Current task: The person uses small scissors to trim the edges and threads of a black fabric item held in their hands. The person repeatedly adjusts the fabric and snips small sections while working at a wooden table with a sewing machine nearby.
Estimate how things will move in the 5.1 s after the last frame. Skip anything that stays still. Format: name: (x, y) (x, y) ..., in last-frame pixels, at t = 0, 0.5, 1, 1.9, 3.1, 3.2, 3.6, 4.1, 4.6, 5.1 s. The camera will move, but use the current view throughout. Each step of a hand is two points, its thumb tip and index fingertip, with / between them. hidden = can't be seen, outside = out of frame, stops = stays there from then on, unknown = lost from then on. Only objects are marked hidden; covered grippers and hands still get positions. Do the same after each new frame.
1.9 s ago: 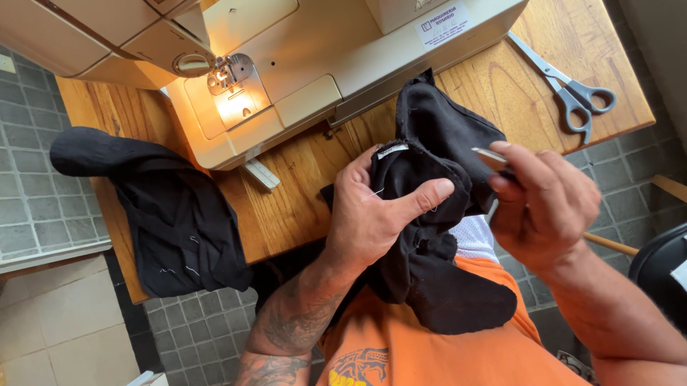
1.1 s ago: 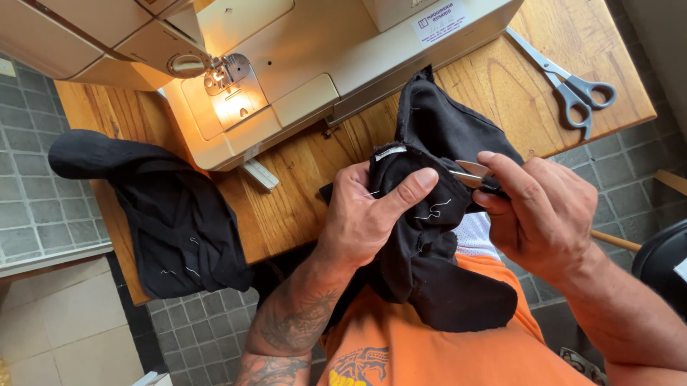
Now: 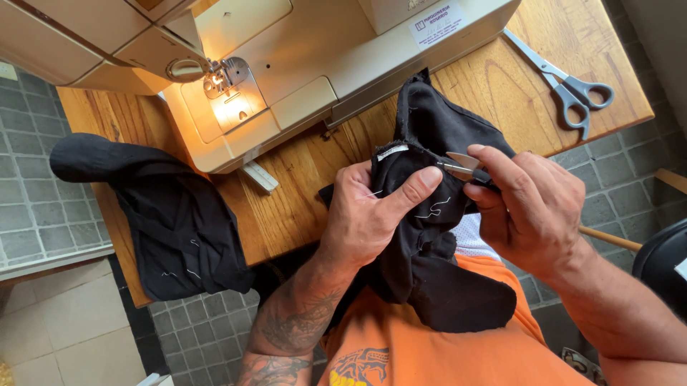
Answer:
small blue thread snips: (474, 173) (484, 175) (481, 179) (477, 154) (480, 160) (479, 160) (490, 163) (483, 157) (477, 154) (489, 144)
left hand: (434, 174)/(419, 195) (438, 177)/(430, 185) (431, 170)/(397, 204) (449, 167)/(419, 195) (438, 161)/(395, 193) (442, 164)/(387, 187) (434, 165)/(414, 180) (430, 155)/(394, 186) (439, 164)/(396, 188) (452, 189)/(451, 196)
right hand: (476, 182)/(476, 150) (485, 187)/(481, 156) (482, 192)/(483, 157) (481, 167)/(473, 142) (485, 173)/(478, 136) (487, 170)/(476, 143) (492, 176)/(492, 142) (487, 168)/(483, 136) (481, 168)/(473, 133) (466, 163)/(452, 153)

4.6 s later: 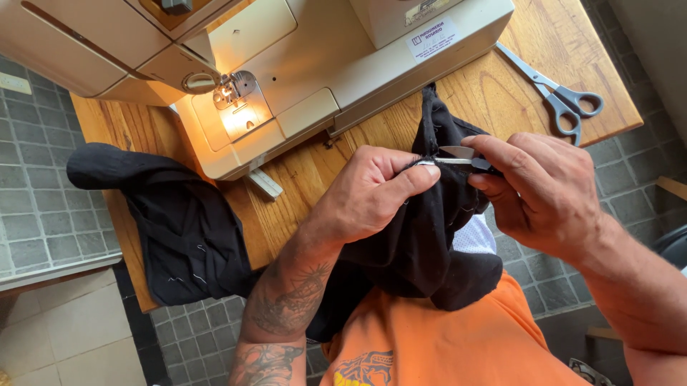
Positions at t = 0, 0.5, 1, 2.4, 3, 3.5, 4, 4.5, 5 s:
black garment with white label: (425, 217) (427, 225) (424, 221) (429, 239) (434, 233) (443, 232) (442, 235) (437, 235) (430, 234)
small blue thread snips: (472, 160) (484, 151) (497, 143) (487, 129) (485, 183) (484, 183) (484, 187) (504, 198) (470, 230)
left hand: (436, 170)/(395, 192) (449, 193)/(448, 200) (425, 179)/(427, 178) (443, 219)/(464, 180) (447, 202)/(470, 153) (445, 201)/(478, 155) (446, 205)/(480, 157) (448, 215)/(452, 139) (416, 206)/(439, 197)
right hand: (476, 173)/(468, 140) (462, 169)/(450, 160) (468, 160)/(486, 180) (459, 141)/(466, 158) (491, 188)/(491, 158) (497, 186)/(488, 161) (496, 187)/(485, 168) (475, 197)/(481, 198) (451, 230)/(447, 238)

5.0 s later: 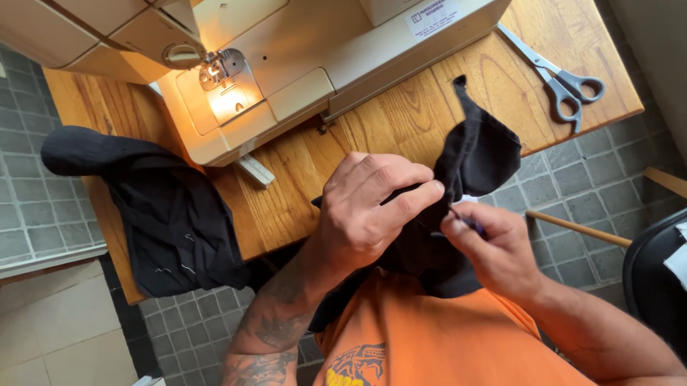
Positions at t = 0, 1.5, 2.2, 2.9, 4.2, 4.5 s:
black garment with white label: (429, 225) (406, 224) (405, 223) (400, 229) (402, 242) (400, 242)
small blue thread snips: (468, 222) (427, 316) (494, 176) (471, 180) (473, 194) (468, 193)
left hand: (417, 195)/(440, 187) (437, 179)/(453, 121) (434, 198)/(450, 129) (433, 204)/(448, 130) (432, 220)/(465, 142) (429, 215)/(466, 144)
right hand: (449, 221)/(445, 230) (399, 288)/(387, 251) (496, 183)/(501, 145) (481, 178)/(476, 153) (485, 193)/(477, 171) (481, 189)/(472, 168)

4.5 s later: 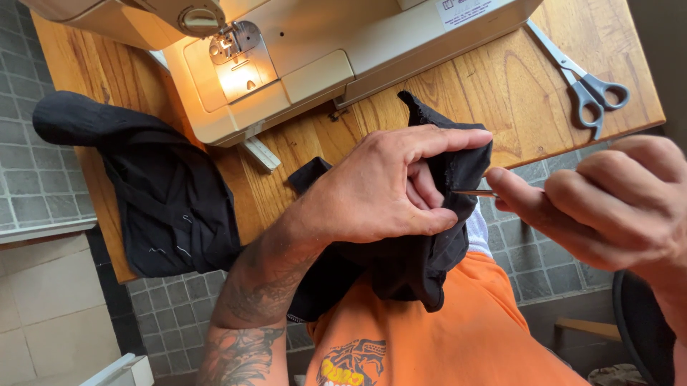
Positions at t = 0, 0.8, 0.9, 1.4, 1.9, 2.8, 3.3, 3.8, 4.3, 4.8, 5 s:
black garment with white label: (413, 240) (416, 243) (416, 242) (417, 238) (422, 239) (420, 243) (426, 253) stops
small blue thread snips: (487, 194) (483, 192) (484, 193) (497, 187) (518, 180) (508, 189) (499, 206) (521, 208) (523, 206) (515, 207) (513, 206)
left hand: (445, 214)/(492, 143) (453, 212)/(506, 146) (454, 213)/(510, 148) (457, 212)/(503, 144) (487, 212)/(497, 166) (476, 216)/(503, 166) (474, 225)/(524, 177) stops
right hand: (501, 191)/(494, 169) (513, 182)/(490, 169) (513, 200)/(494, 170) (510, 185)/(502, 165) (528, 179)/(525, 155) (519, 185)/(511, 166) (537, 204)/(500, 177) (539, 211)/(520, 180) (534, 211)/(526, 178) (532, 198)/(520, 184) (535, 203)/(522, 187)

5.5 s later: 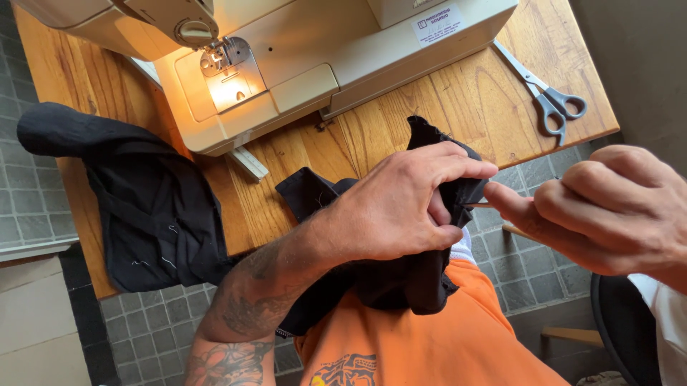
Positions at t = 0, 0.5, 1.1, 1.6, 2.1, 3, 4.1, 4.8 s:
left hand: (451, 231)/(496, 179) (449, 232)/(496, 177) (449, 232)/(504, 178) (441, 228)/(484, 166) (441, 229)/(483, 161) (440, 232)/(482, 156) (439, 235)/(485, 155) (435, 237)/(485, 156)
right hand: (505, 196)/(492, 185) (505, 207)/(491, 182) (492, 198)/(484, 187) (500, 207)/(494, 182) (499, 202)/(488, 183) (496, 208)/(488, 185) (485, 203)/(480, 181) (493, 205)/(483, 185)

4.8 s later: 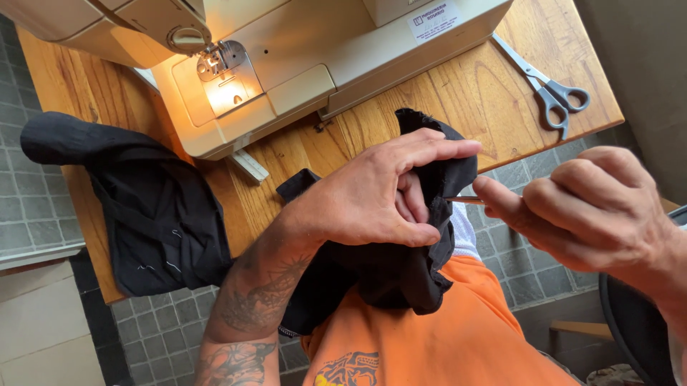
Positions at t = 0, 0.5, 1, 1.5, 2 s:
small blue thread snips: (477, 200) (478, 197) (473, 199) (473, 198) (517, 177)
right hand: (490, 200)/(480, 180) (491, 196)/(483, 176) (485, 200)/(475, 178) (483, 196)/(476, 178) (518, 186)/(499, 158)

